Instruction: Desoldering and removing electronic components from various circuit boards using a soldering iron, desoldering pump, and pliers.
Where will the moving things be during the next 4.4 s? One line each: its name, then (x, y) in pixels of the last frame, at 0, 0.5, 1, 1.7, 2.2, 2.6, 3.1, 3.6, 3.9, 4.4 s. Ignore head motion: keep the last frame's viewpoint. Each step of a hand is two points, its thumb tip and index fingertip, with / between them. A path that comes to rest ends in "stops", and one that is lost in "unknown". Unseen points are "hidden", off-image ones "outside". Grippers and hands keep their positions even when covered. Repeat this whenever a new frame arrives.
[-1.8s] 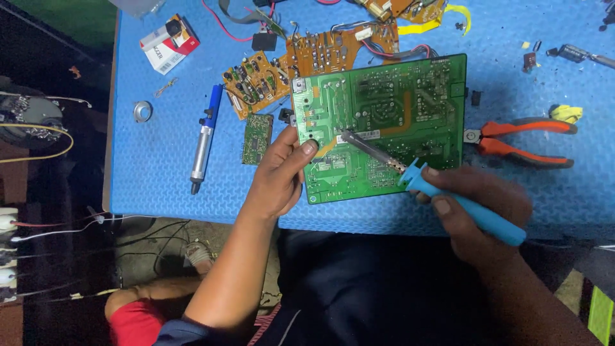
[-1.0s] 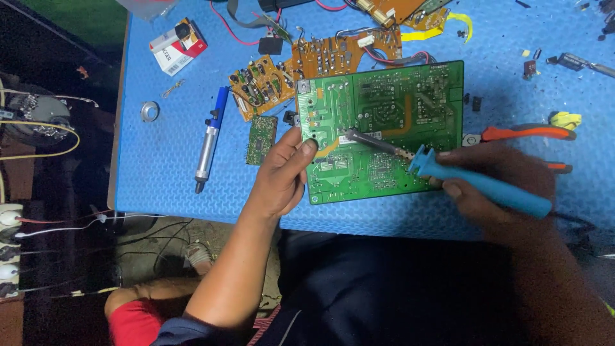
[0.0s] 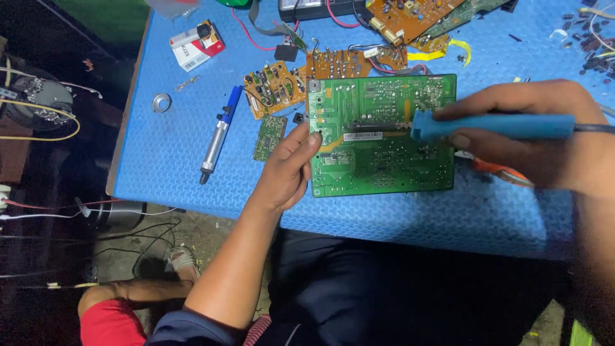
large green and yellow circuit board: (382, 136) (374, 113) (351, 73) (361, 65) (359, 69) (360, 68) (361, 70) (360, 69) stops
light blue soldering iron: (455, 126) (476, 64) (476, 33) (474, 35) (469, 41) (460, 44) stops
left hand: (314, 141)/(310, 123) (316, 87)/(327, 73) (304, 16)/outside (314, 17)/outside (310, 17)/outside (310, 16)/outside (311, 15)/outside (313, 13)/outside (313, 7)/outside (323, 21)/outside
right hand: (458, 140)/(441, 116) (485, 70)/(466, 51) (506, 32)/(481, 16) (505, 40)/(479, 23) (494, 44)/(471, 28) (481, 50)/(462, 29) (474, 50)/(457, 29) stops

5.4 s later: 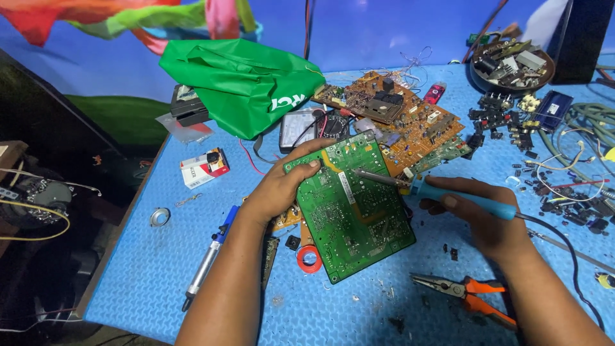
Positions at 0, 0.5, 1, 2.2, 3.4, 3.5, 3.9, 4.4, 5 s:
large green and yellow circuit board: (351, 206) (351, 208) (351, 199) (394, 207) (389, 204) (399, 206) (445, 231) (460, 238) (463, 233)
light blue soldering iron: (433, 192) (433, 191) (477, 157) (480, 160) (465, 182) (469, 197) (529, 217) (549, 216) (562, 210)
left hand: (317, 163)/(335, 143) (317, 163)/(334, 143) (318, 162)/(336, 139) (330, 170)/(353, 167) (373, 191)/(377, 181) (379, 194)/(382, 185) (418, 211)/(414, 209) (424, 220)/(412, 229) (439, 219)/(425, 225)
right hand: (444, 202)/(432, 180) (443, 202)/(431, 181) (492, 174)/(487, 148) (447, 192)/(481, 168) (394, 279)/(458, 184) (387, 278)/(461, 205) (446, 238)/(519, 217) (505, 230)/(544, 222) (525, 213)/(556, 216)

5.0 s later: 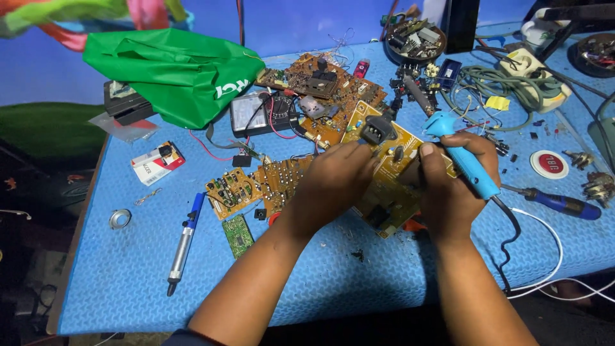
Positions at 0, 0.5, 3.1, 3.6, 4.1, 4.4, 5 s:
large green and yellow circuit board: (394, 168) (392, 170) (341, 200) (360, 179) (324, 181) (327, 199) (317, 209)
light blue soldering iron: (447, 133) (443, 131) outside outside hidden hidden hidden
orange-handled pliers: (414, 225) (414, 225) (414, 225) (414, 225) (414, 221) (412, 220) (415, 202)
left hand: (376, 161)/(367, 168) (374, 159)/(363, 171) (336, 188)/(327, 197) (337, 170)/(335, 176) (314, 159)/(299, 174) (307, 174)/(306, 172) (311, 158)/(303, 140)
right hand: (431, 145)/(449, 143) (436, 144)/(452, 137) outside/(612, 30) (379, 235)/(384, 188) (428, 230)/(426, 199) (423, 237)/(416, 210) (415, 216)/(404, 208)

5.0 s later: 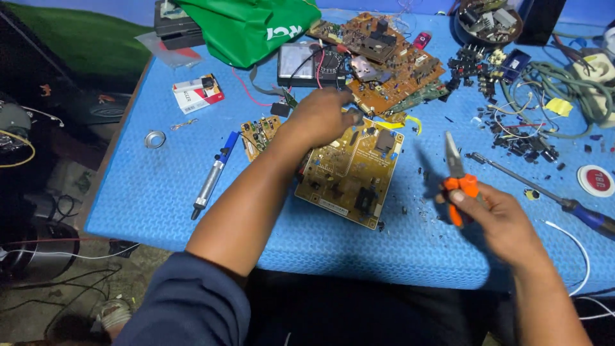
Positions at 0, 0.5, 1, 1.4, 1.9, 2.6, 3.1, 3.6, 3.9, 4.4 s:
large green and yellow circuit board: (350, 171) (351, 163) (379, 153) (381, 157) (382, 161) (380, 170) (382, 165) stops
orange-handled pliers: (458, 183) (454, 181) (427, 169) (417, 160) (406, 164) (401, 168) (401, 158) (406, 170) (394, 165) (406, 166)
left hand: (358, 117)/(352, 97) (367, 110)/(354, 100) (343, 135)/(330, 113) (348, 139)/(345, 123) (353, 143)/(351, 129) (366, 178)/(359, 132) (364, 178)/(357, 130) (367, 177)/(363, 143) (365, 175)/(365, 146) (374, 165)/(363, 149)
right hand: (454, 197)/(442, 188) (446, 200)/(444, 173) (438, 189)/(430, 150) (436, 174)/(421, 141) (427, 186)/(405, 149) (414, 182)/(392, 161) (412, 175)/(394, 151) (411, 185)/(402, 152) (411, 196)/(393, 157) (403, 186)/(387, 161)

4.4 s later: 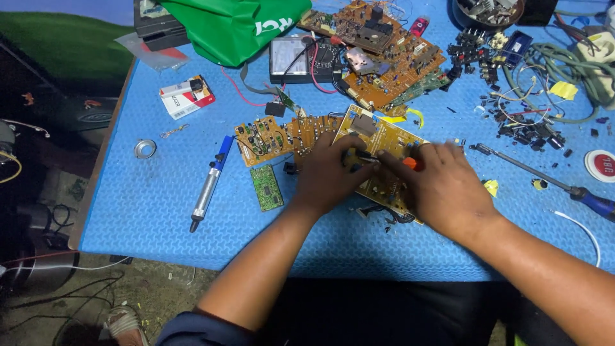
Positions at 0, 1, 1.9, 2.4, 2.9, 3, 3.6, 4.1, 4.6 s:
large green and yellow circuit board: (384, 161) (386, 167) (387, 173) (397, 174) (396, 157) (402, 155) (423, 154) (399, 177) (393, 188)
orange-handled pliers: (408, 162) (410, 156) (376, 136) (396, 144) (470, 131) (477, 136) (500, 193) (459, 224) (432, 237)
left hand: (374, 165)/(362, 147) (371, 171)/(365, 150) (380, 171)/(350, 110) (376, 170)/(354, 120) (375, 166)/(360, 107) (381, 170)/(374, 101) (412, 116)/(436, 80) (429, 145)/(429, 135) (420, 161)/(424, 152)
right hand: (406, 185)/(388, 159) (407, 183)/(388, 149) (369, 150)/(368, 130) (379, 156)/(379, 140) (436, 144)/(448, 136) (441, 154)/(455, 144) (458, 188)/(472, 190) (427, 217)/(430, 217) (411, 240)/(411, 231)

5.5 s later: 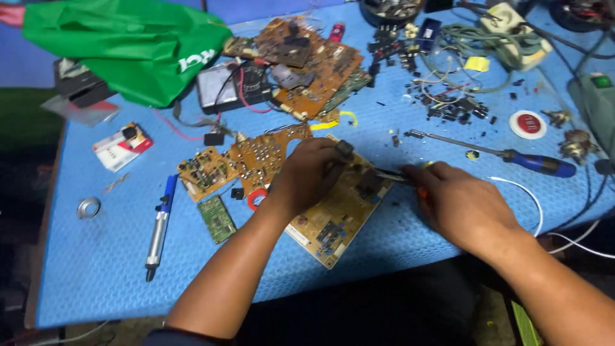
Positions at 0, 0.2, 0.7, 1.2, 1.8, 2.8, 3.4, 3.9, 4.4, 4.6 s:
orange-handled pliers: (419, 185) (397, 169) (387, 151) (386, 152) (383, 155) (374, 151) (379, 155) (380, 151) stops
right hand: (423, 199)/(410, 178) (409, 177)/(389, 164) (394, 165)/(372, 152) (394, 165)/(371, 150) (386, 170)/(369, 152) (379, 159)/(356, 159) (392, 164)/(361, 157) (392, 161)/(359, 158) (390, 166)/(363, 157) (379, 166)/(367, 153)

